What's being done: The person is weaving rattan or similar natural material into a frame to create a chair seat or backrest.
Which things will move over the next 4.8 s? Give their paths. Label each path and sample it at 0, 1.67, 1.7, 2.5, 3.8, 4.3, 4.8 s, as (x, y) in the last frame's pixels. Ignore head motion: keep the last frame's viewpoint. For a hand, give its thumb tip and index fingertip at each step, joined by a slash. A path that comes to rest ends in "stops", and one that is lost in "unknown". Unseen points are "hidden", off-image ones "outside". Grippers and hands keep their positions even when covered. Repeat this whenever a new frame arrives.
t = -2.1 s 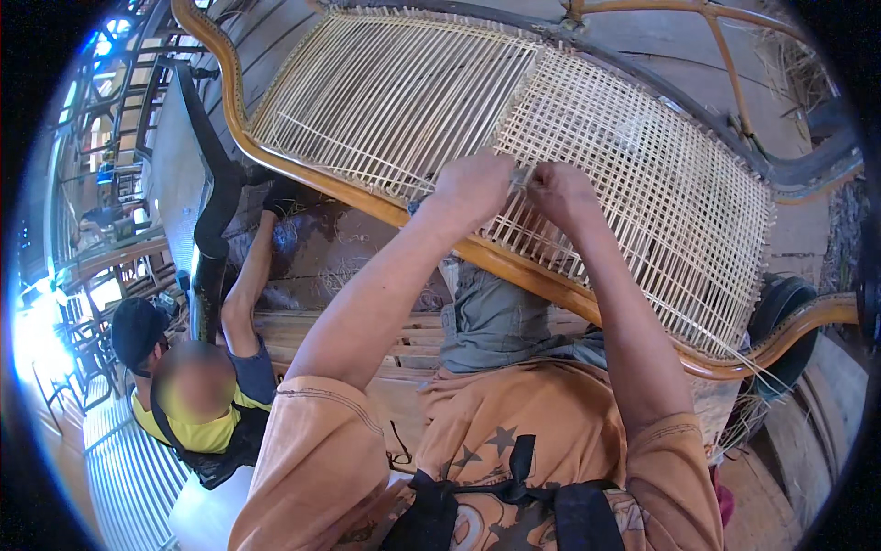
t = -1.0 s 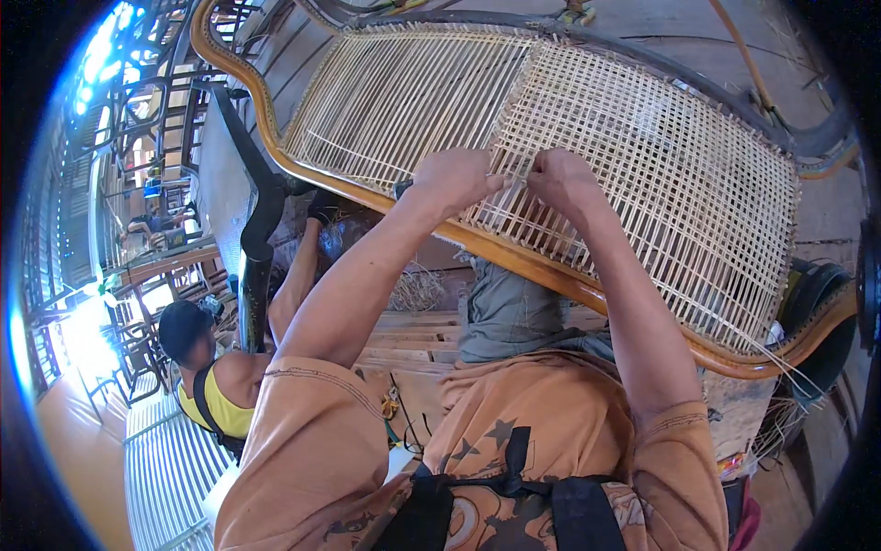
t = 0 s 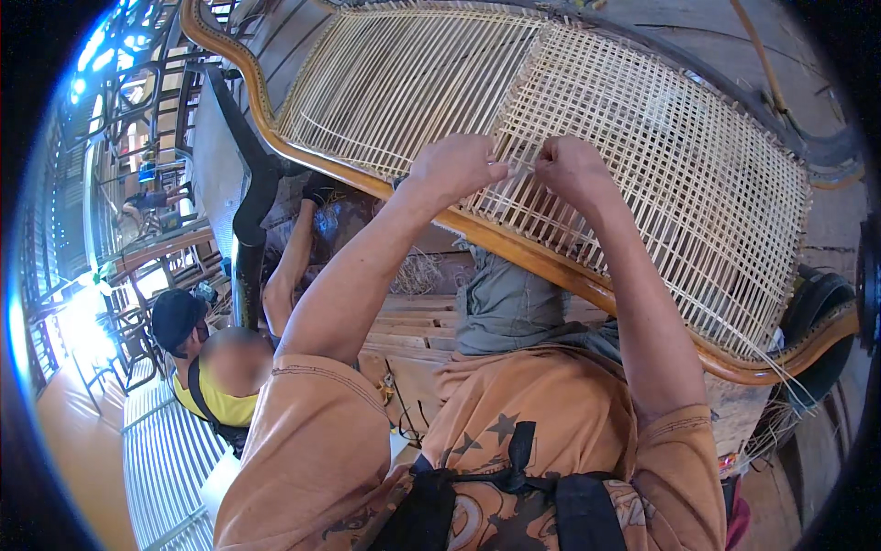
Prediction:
thin rattan weaving strand: (647, 234) (634, 234) (633, 236) (638, 229) (652, 210) (592, 192) (640, 228)
left hand: (508, 173)/(483, 165) (501, 175)/(466, 171) (501, 175)/(466, 169) (490, 161)/(466, 160) (443, 134)/(437, 127) (437, 116)/(435, 102) (453, 142)/(438, 138)
right hand: (540, 169)/(547, 165) (535, 156)/(542, 156) (535, 154)/(540, 154) (536, 164)/(544, 169) (520, 170)/(517, 158) (711, 230)/(710, 222) (774, 331)/(777, 329)

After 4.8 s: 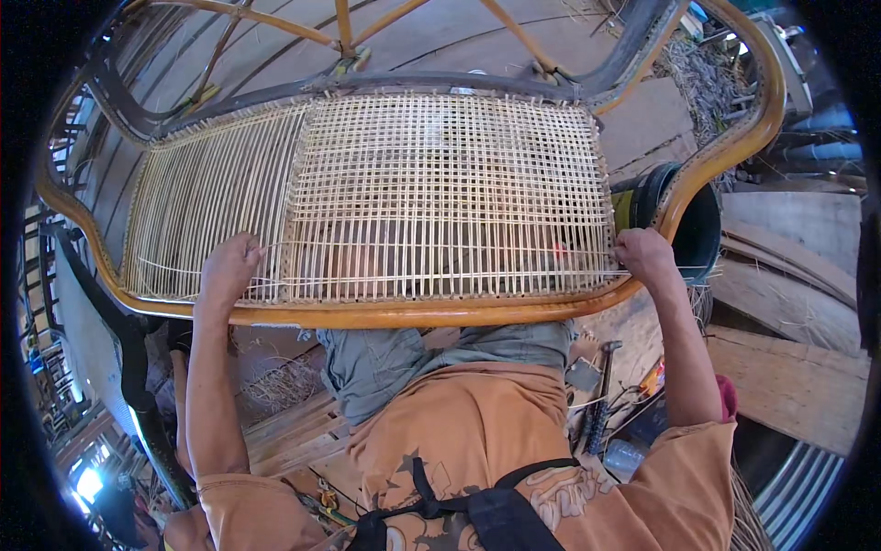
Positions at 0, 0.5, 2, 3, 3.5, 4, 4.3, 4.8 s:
small knife with dark wrapped handle: hidden hidden hidden (258, 292) (255, 297) (269, 215) stops
thin rattan weaving strand: (440, 244) (447, 239) (470, 228) (450, 231) (454, 239) (454, 233) (442, 230) (446, 231)
left hand: (262, 250)/(251, 251) (283, 247)/(276, 244) (275, 228)/(261, 240) (267, 227)/(268, 226) (264, 238)/(267, 238) (283, 233)/(283, 235) (283, 228)/(284, 235) (288, 223)/(287, 230)
right hand: (620, 246)/(622, 243) (640, 221)/(638, 223) (652, 254)/(649, 242) (685, 255)/(677, 248) (616, 225)/(622, 219) (626, 218)/(622, 216) (629, 217)/(627, 215) (627, 223)/(633, 223)

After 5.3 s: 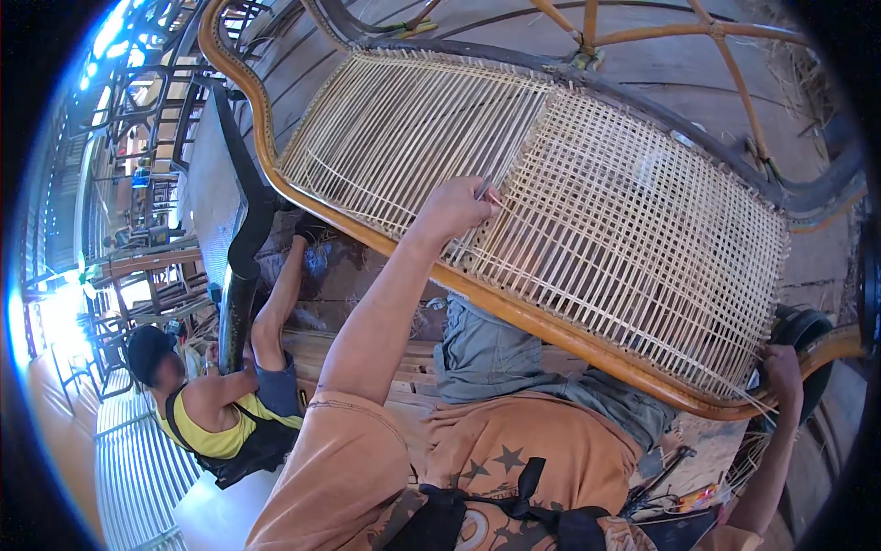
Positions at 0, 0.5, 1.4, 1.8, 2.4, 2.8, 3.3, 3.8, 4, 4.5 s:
small knife with dark wrapped handle: (483, 191) (493, 193) (632, 313) (634, 287) (617, 307) (572, 290) (559, 266) (565, 248) (553, 261) (577, 245)
thin rattan weaving strand: (630, 278) (640, 279) (624, 294) (619, 279) (617, 270) (606, 259) (590, 243) (575, 233) (578, 233) (586, 236)
left hand: (495, 209)/(492, 201) (500, 212)/(498, 200) (566, 290)/(564, 262) (571, 284)/(565, 253) (495, 210)/(488, 191) (490, 205)/(481, 205) (492, 209)/(482, 210) (485, 192)/(481, 194) (493, 203)/(485, 203) (493, 206)/(483, 207)
right hand: (770, 362)/(771, 362) (773, 366)/(765, 364) (629, 325)/(643, 319) (637, 300)/(651, 297) (625, 329)/(638, 325) (597, 281)/(601, 286) (582, 259)/(583, 254) (580, 253)/(587, 244) (572, 258)/(578, 249) (592, 253)/(601, 244)

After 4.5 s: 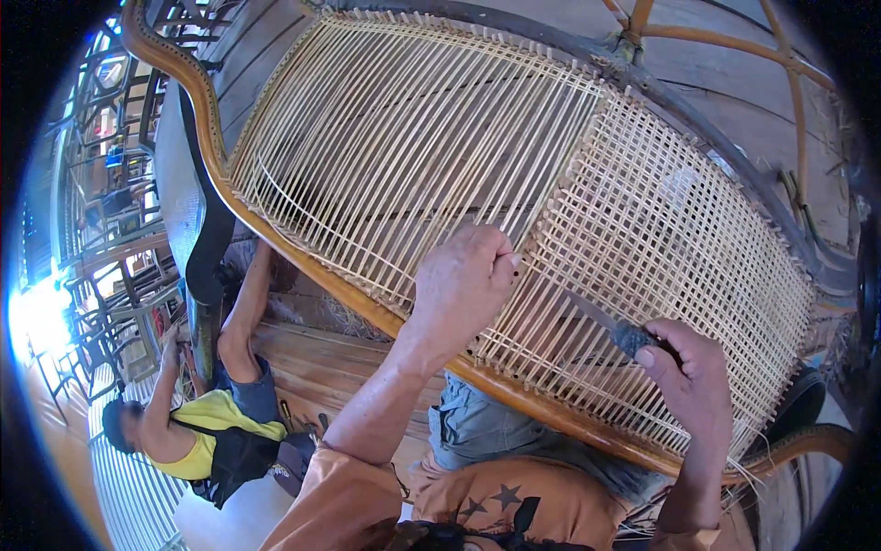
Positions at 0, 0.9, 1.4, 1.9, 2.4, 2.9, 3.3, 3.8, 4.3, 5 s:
small knife with dark wrapped handle: (622, 333) (674, 368) (637, 376) (644, 398) (699, 401) (678, 376) (678, 379) (668, 363) (755, 394) (766, 408)
left hand: (514, 256)/(499, 254) (579, 382)/(590, 353) (637, 372)/(627, 362) (616, 389)/(623, 366) (632, 396)/(648, 363) (636, 378)/(646, 337) (623, 368)/(629, 335) (624, 365)/(632, 329) (482, 467)/(483, 443) (617, 377)/(623, 329)
right hand: (641, 352)/(649, 334) (684, 391)/(685, 380) (635, 400)/(624, 381) (645, 425)/(649, 403) (699, 421)/(704, 411) (681, 391)/(688, 380) (682, 399)/(687, 387) (673, 384)/(680, 371) (742, 415)/(758, 410) (752, 424)/(767, 422)

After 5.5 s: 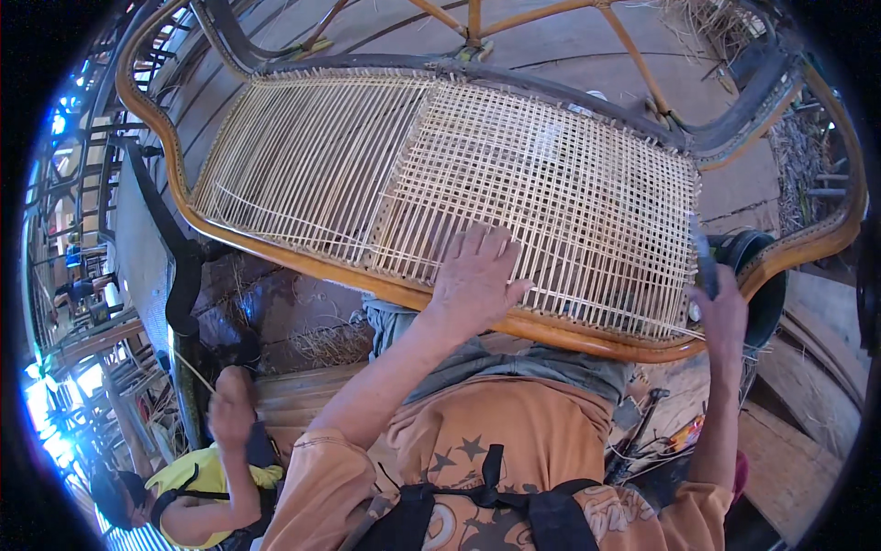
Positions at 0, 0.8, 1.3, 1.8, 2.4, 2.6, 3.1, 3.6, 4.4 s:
small knife with dark wrapped handle: (705, 262) (590, 288) (572, 255) (545, 248) (521, 262) (509, 263) (499, 251) (569, 225) (598, 254)
wooden chair frame with woven cane panel: (399, 165) (399, 165) (399, 165) (399, 165) (399, 165) (399, 165) (399, 165) (399, 165) (376, 169)
left hand: (523, 284)/(514, 246) (526, 279)/(519, 244) (490, 268)/(481, 228) (372, 220)/(360, 205) (379, 206)/(371, 199) (385, 204)/(375, 199) (390, 203)/(381, 201) (394, 204)/(379, 194) (326, 247)/(297, 239)
right hand: (690, 290)/(703, 279) (604, 285)/(613, 289) (574, 262)/(589, 268) (553, 254)/(570, 264) (534, 243)/(552, 248) (527, 257)/(536, 256) (506, 246)/(526, 244) (574, 241)/(569, 219) (606, 280)/(601, 258)

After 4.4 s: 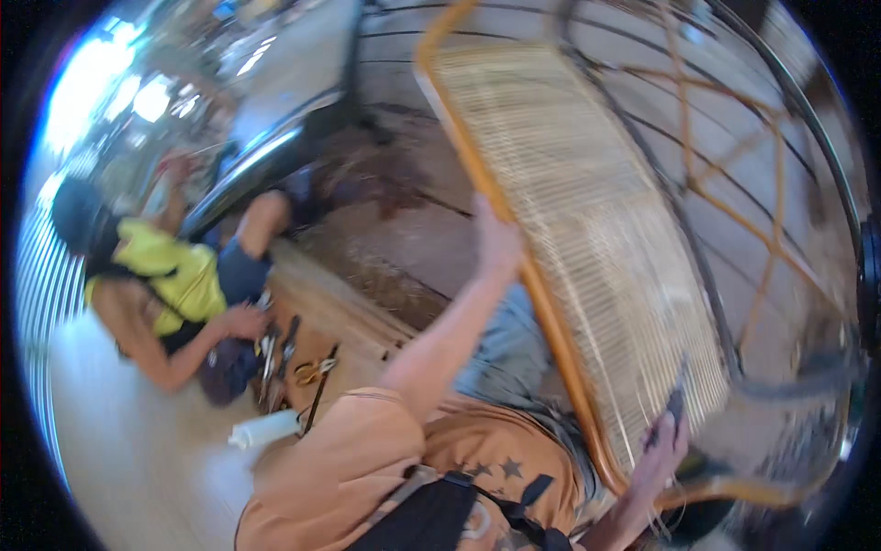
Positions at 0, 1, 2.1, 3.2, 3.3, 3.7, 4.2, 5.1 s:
small knife with dark wrapped handle: (676, 399) (640, 382) (642, 393) (621, 385) (622, 384) (624, 381) (626, 408) (631, 421)
wooden chair frame with woven cane panel: (585, 214) (588, 194) stops
left hand: (514, 224)/(497, 194) (594, 305)/(607, 298) (605, 342)/(614, 335) (620, 328)/(625, 327) (619, 331)/(623, 331) (615, 335)/(619, 333) (600, 369)/(620, 357) (599, 384)/(618, 356)
right hand: (670, 418)/(672, 404) (650, 394)/(641, 388) (655, 404)/(649, 398) (630, 400)/(629, 396) (627, 398)/(627, 393) (617, 394)/(625, 390) (623, 421)/(629, 416) (635, 435)/(644, 433)

